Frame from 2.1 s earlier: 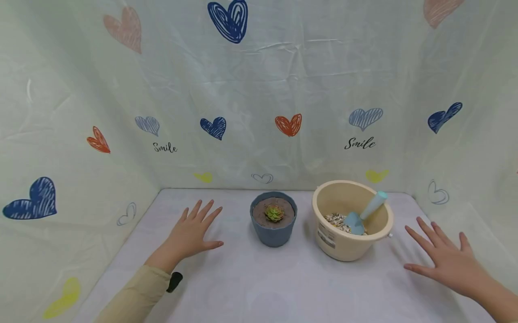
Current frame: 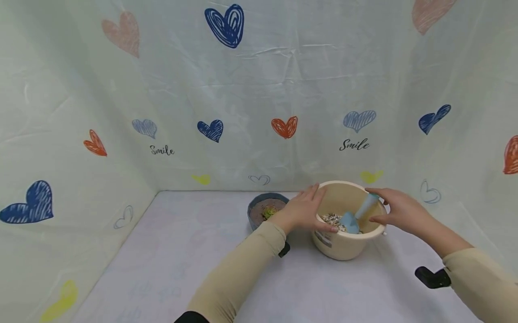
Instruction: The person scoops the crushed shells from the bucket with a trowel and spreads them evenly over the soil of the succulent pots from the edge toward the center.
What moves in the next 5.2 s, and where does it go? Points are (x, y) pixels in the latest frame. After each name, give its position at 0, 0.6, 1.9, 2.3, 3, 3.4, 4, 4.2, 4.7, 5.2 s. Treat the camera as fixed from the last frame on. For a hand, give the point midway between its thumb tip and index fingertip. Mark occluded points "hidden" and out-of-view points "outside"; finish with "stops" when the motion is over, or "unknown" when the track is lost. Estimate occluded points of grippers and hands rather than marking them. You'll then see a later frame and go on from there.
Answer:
light blue trowel: (359, 214) (358, 216) (360, 206) (353, 208) (348, 208) (347, 209) (343, 212) (343, 213) (346, 217) (347, 216)
right hand: (367, 207) (362, 212) (369, 201) (362, 205) (357, 203) (357, 203) (354, 209) (356, 210) (355, 212) (355, 207)

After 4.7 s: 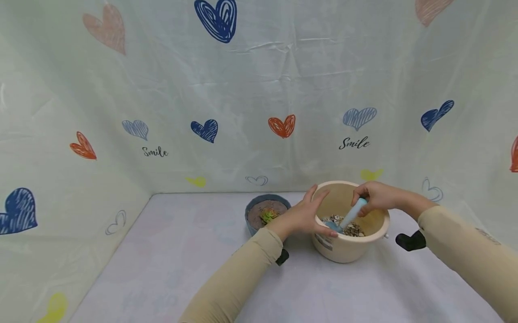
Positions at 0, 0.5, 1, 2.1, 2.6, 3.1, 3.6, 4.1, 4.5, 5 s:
light blue trowel: (346, 219) (348, 217) (354, 216) (362, 214) (364, 214) (366, 212) (366, 205) (347, 198) (325, 196) (309, 196)
left hand: (333, 212) (333, 211) (333, 212) (330, 211) (322, 212) unknown
right hand: (356, 213) (356, 208) (366, 203) (384, 203) (387, 206) (390, 204) (393, 197) (373, 189) (349, 185) (332, 186)

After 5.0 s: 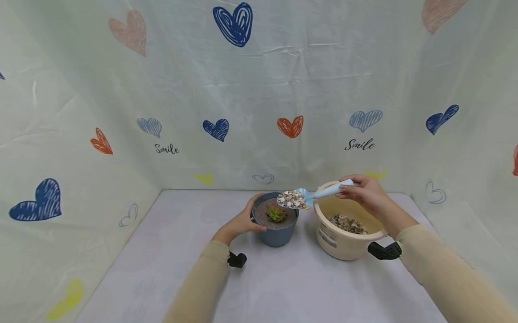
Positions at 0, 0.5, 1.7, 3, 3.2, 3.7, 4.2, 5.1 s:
light blue trowel: (316, 195) (300, 197) (287, 202) (284, 200) stops
left hand: (264, 210) (264, 211) (262, 216) (263, 219) (263, 219) (264, 220) (265, 221) (267, 224)
right hand: (338, 185) (321, 186) (304, 190) (296, 184) (296, 183) (294, 183) (294, 180) (290, 179)

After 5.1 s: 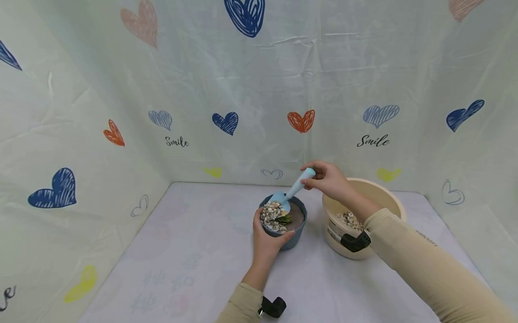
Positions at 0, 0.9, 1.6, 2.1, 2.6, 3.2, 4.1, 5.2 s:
left hand: (275, 220) (271, 220) (265, 215) stops

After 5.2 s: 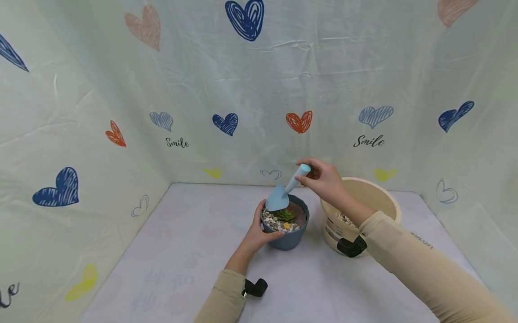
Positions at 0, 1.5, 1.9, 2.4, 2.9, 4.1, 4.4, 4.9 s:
light blue trowel: (287, 189) (371, 190) (376, 195) (374, 198) (369, 197) (373, 215) (372, 214) (367, 217)
right hand: (294, 171) (400, 180) (405, 192) (393, 196) (382, 194) (383, 205) (380, 207) (373, 208)

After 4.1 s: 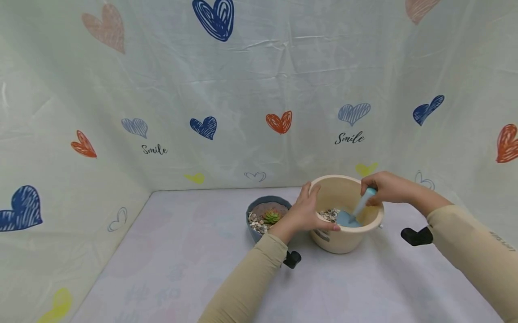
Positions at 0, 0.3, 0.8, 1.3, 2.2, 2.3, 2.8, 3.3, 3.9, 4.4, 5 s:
light blue trowel: (356, 212) (355, 211) (351, 214) (348, 212) (351, 206) (352, 205) (353, 205) (355, 203) (359, 199) (353, 192) (321, 192)
right hand: (365, 202) (362, 204) (355, 205) (357, 202) (367, 195) (368, 194) (371, 194) (376, 194) (384, 190) (378, 183) (343, 182)

